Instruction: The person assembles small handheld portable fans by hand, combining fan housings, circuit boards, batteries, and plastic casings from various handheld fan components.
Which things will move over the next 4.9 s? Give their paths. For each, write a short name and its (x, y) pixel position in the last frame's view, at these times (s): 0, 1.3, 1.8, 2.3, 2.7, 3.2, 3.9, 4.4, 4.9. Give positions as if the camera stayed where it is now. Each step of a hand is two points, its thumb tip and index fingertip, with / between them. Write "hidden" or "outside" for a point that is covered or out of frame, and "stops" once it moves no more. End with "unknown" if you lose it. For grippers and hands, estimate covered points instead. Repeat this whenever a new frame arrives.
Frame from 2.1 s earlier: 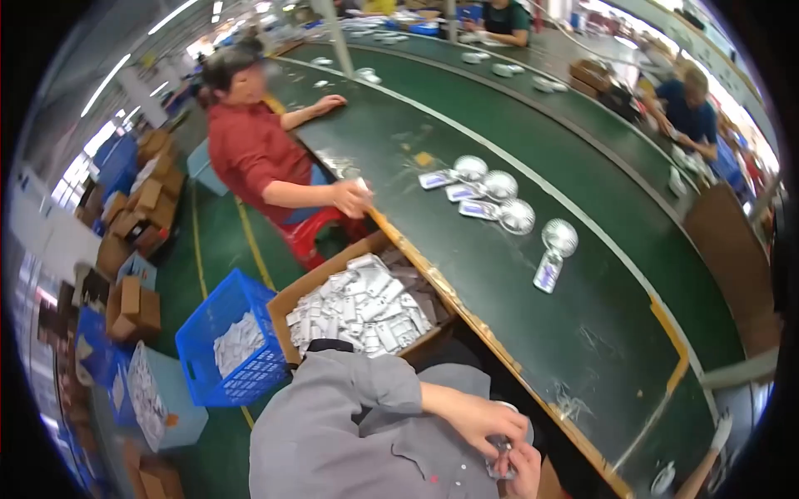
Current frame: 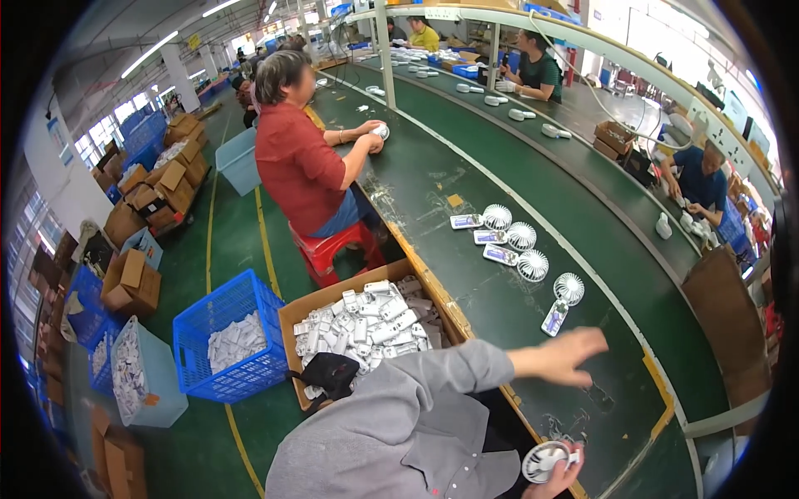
white fan head with wired circuit board: (546, 462) (618, 470) (638, 487) (654, 498) stops
white fan head with wired circuit board: (568, 289) (586, 360) (589, 358) (599, 452) (604, 436) (538, 441) (568, 427) (612, 420) (618, 460)
white fan handle with battery: (554, 318) (569, 401) (584, 392) (596, 427) (549, 484) outside hidden hidden hidden
left hand: (582, 380)/(601, 348) (559, 383)/(570, 382) (565, 380)/(571, 373) (581, 431)/(590, 424) (544, 448)/(560, 451) (514, 494)/(521, 490) (554, 430)/(561, 428) (620, 380)/(626, 373) (530, 276)/(528, 241)
right hand: (566, 457)/(577, 443) (603, 467)/(635, 472) (629, 486)/outside (580, 431)/(585, 426) (549, 453)/(537, 457) (518, 497)/outside outside (587, 457)/(579, 426) (613, 485)/(608, 462)

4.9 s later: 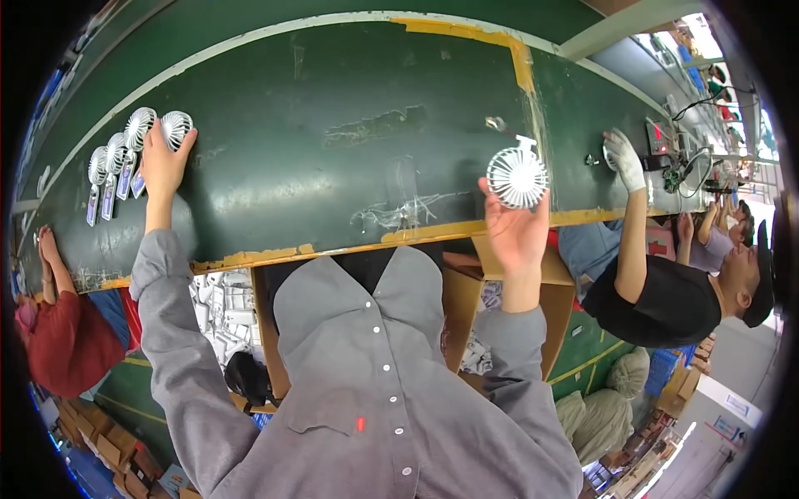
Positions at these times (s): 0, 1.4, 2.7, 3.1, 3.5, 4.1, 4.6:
white fan head with wired circuit board: (517, 177) (611, 168) stops
white fan head with wired circuit board: (176, 130) (288, 245) (305, 296) (341, 352) (271, 337) (413, 286) (534, 248)
white fan handle with battery: hidden (428, 253) (416, 288) (430, 323) hidden hidden hidden
white fan head with wired circuit board: (141, 128) (141, 128) (141, 128) (141, 128) (141, 128) (141, 128) (156, 122)
white fan handle with battery: (125, 176) (125, 176) (125, 176) (125, 176) (125, 176) (125, 176) (145, 153)
left hand: (192, 132)/(155, 119) (244, 239)/(317, 209) (381, 302)/(385, 291) (339, 273)/(344, 263) (292, 247)/(307, 216) (392, 163)/(390, 126) (158, 155)/(144, 143)
right hand: (545, 187)/(507, 166) (435, 272)/(387, 243) (396, 287)/(387, 284) (443, 293)/(445, 300) (542, 319)/(543, 311) (450, 233)/(438, 217) (527, 224)/(508, 205)

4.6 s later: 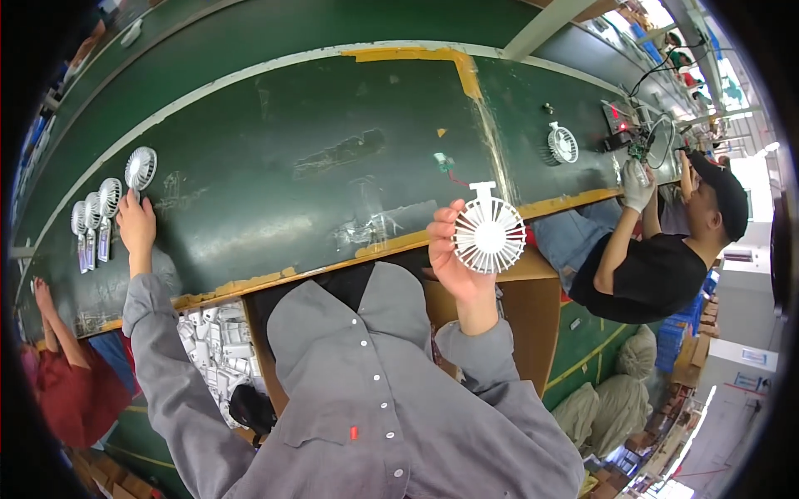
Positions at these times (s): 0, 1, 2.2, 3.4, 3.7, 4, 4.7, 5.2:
white fan head with wired circuit board: (488, 235) (544, 172) (544, 172) hidden hidden hidden hidden hidden
white fan head with wired circuit board: (141, 167) (304, 173) hidden (343, 308) (442, 192) (507, 149) (557, 148) (557, 148)
white fan handle with battery: (134, 197) (285, 239) (384, 337) hidden hidden hidden hidden hidden
white fan head with wired circuit board: (110, 196) (110, 196) (110, 196) (110, 196) (110, 196) (110, 196) (186, 162) (288, 157)
white fan handle with battery: (104, 241) (104, 241) (104, 241) (104, 241) (104, 241) (110, 234) (171, 201) (266, 191)
white fan head with wired circuit board: (94, 210) (94, 210) (94, 210) (94, 210) (94, 210) (94, 210) (154, 169) (240, 148)
white fan handle with battery: (91, 249) (91, 249) (91, 249) (91, 249) (91, 249) (90, 246) (149, 202) (207, 192)
white fan head with wired circuit board: (80, 217) (80, 217) (80, 217) (80, 217) (80, 217) (80, 217) (126, 175) (203, 137)
white fan handle with battery: (82, 254) (82, 254) (82, 254) (82, 254) (82, 254) (81, 259) (125, 218) (180, 186)
left hand: (146, 199)/(132, 188) (290, 204)/(282, 206) (357, 311)/(349, 306) (366, 248)/(370, 239) (160, 187)/(142, 167) (108, 234)/(83, 254) (181, 199)/(138, 199) (291, 185)/(272, 182)
right hand: (484, 217)/(462, 203) (515, 163)/(528, 156) (372, 287)/(374, 297) (351, 261)/(364, 232) (440, 181)/(457, 170) (498, 160)/(511, 138) (396, 179)/(401, 147) (378, 276)/(379, 259)

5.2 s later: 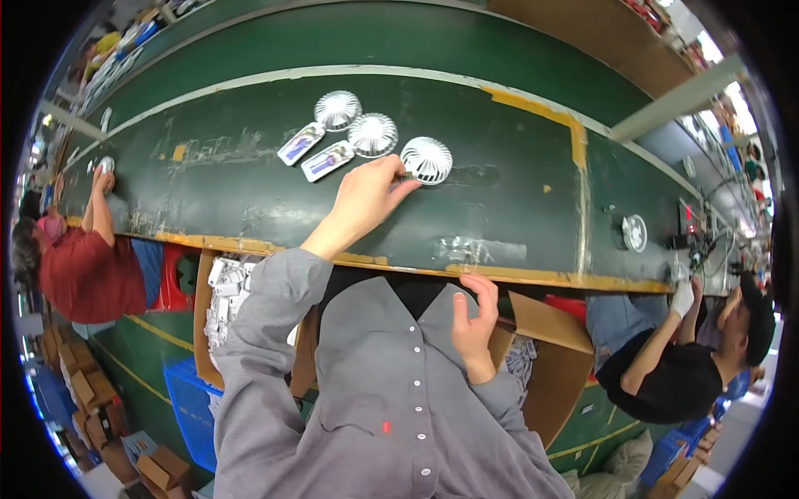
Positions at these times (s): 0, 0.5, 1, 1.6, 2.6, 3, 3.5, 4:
white fan head with wired circuit board: (426, 161) (453, 318) (402, 345) hidden hidden (410, 362) (582, 239) (580, 241)
white fan handle with battery: (392, 182) (420, 258) (445, 329) (445, 349) hidden hidden hidden hidden
white fan head with wired circuit board: (372, 135) (372, 135) (372, 135) (372, 135) (372, 135) (372, 135) (372, 135) (387, 143)
white fan handle with battery: (327, 161) (327, 161) (327, 161) (327, 161) (327, 161) (327, 161) (340, 161) (365, 170)
white fan handle with battery: (300, 143) (300, 143) (300, 143) (300, 143) (300, 143) (300, 143) (302, 148) (322, 157)
left hand: (414, 186)/(397, 176) (487, 254)/(471, 250) (446, 310)/(450, 288) (438, 310)/(434, 306) (500, 336)/(491, 330) (476, 296)/(472, 286) (343, 171)/(324, 154) (367, 181)/(359, 177)
right hand: (457, 293)/(465, 279) (468, 275)/(465, 260) (458, 288)/(454, 291) (456, 291)/(451, 310) (509, 322)/(505, 285) (454, 331)/(455, 299) (581, 231)/(592, 226) (573, 246)/(581, 228)

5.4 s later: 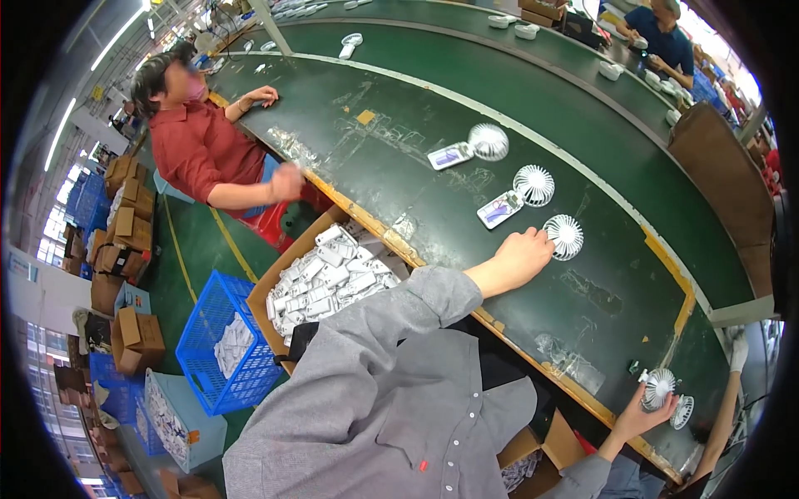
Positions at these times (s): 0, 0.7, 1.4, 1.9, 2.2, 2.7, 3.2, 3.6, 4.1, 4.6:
white fan head with wired circuit board: (658, 388) (635, 390) (641, 402) (651, 408) (670, 406) stops
white fan head with wired circuit board: (562, 237) (552, 245) (562, 267) (574, 301) (566, 341) (515, 422) (484, 401) (493, 390) hidden hidden
white fan handle with battery: hidden (553, 300) (576, 291) (594, 236) (619, 290) (571, 421) (535, 439) (535, 446) (526, 437) (520, 436)
left hand: (541, 258)/(540, 251) (552, 276)/(569, 268) (548, 275)/(565, 250) (572, 271)/(582, 280) (588, 320)/(585, 327) (552, 420)/(530, 428) (516, 422)/(506, 399) (524, 399)/(517, 377) (527, 424)/(548, 420) (525, 428)/(533, 421)
right hand: (651, 386)/(672, 393) (616, 396)/(655, 402) (645, 417)/(658, 407) (672, 405)/(653, 412) (669, 402)/(672, 415) (559, 417)/(569, 412) (540, 426)/(531, 430) (547, 424)/(523, 425) (551, 415)/(546, 401) (529, 427)/(527, 415)

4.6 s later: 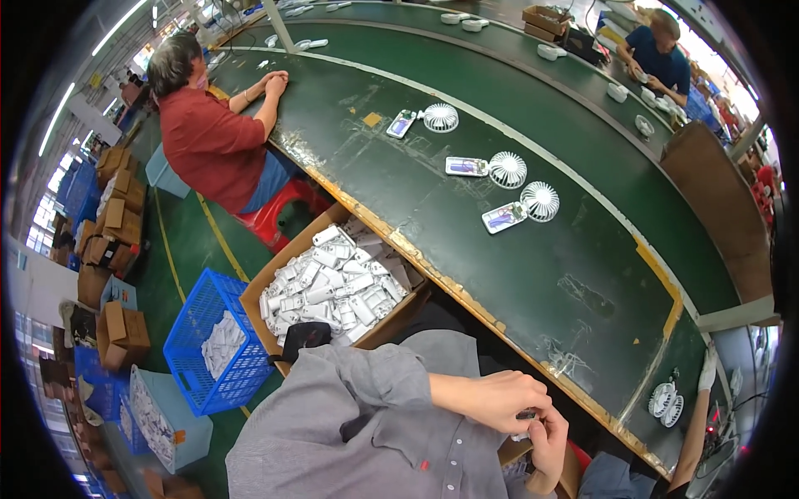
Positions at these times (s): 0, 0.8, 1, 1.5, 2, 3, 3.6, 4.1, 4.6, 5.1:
white fan head with wired circuit board: hidden (541, 407) (539, 334) (567, 425) (615, 392) (660, 412) (680, 409) stops
white fan handle with battery: (523, 432) (518, 454) (530, 473) hidden hidden hidden hidden hidden hidden hidden
white fan head with wired circuit board: (539, 201) (539, 201) (539, 201) (539, 201) (539, 201) (556, 255) (555, 343) (567, 338) (551, 349) hidden
white fan handle with battery: (503, 217) (503, 217) (503, 217) (503, 217) (503, 217) (557, 307) (580, 366) (571, 403) (569, 408) (571, 417)
left hand: (530, 423)/(537, 416) (529, 374)/(532, 372) (530, 378)/(535, 373) (594, 398)/(598, 396) (604, 295)/(613, 274) (546, 274)/(573, 261) (569, 354)/(564, 330) (558, 354)/(575, 325) (548, 359)/(566, 331) (556, 403)/(586, 397)
right hand: (532, 423)/(529, 412) (536, 448)/(532, 458) (539, 460)/(534, 466) (524, 433)/(574, 410) (603, 395)/(600, 372) (654, 424)/(651, 416) (573, 359)/(586, 357) (585, 385)/(583, 380) (589, 391)/(570, 392) (601, 409)/(570, 403)

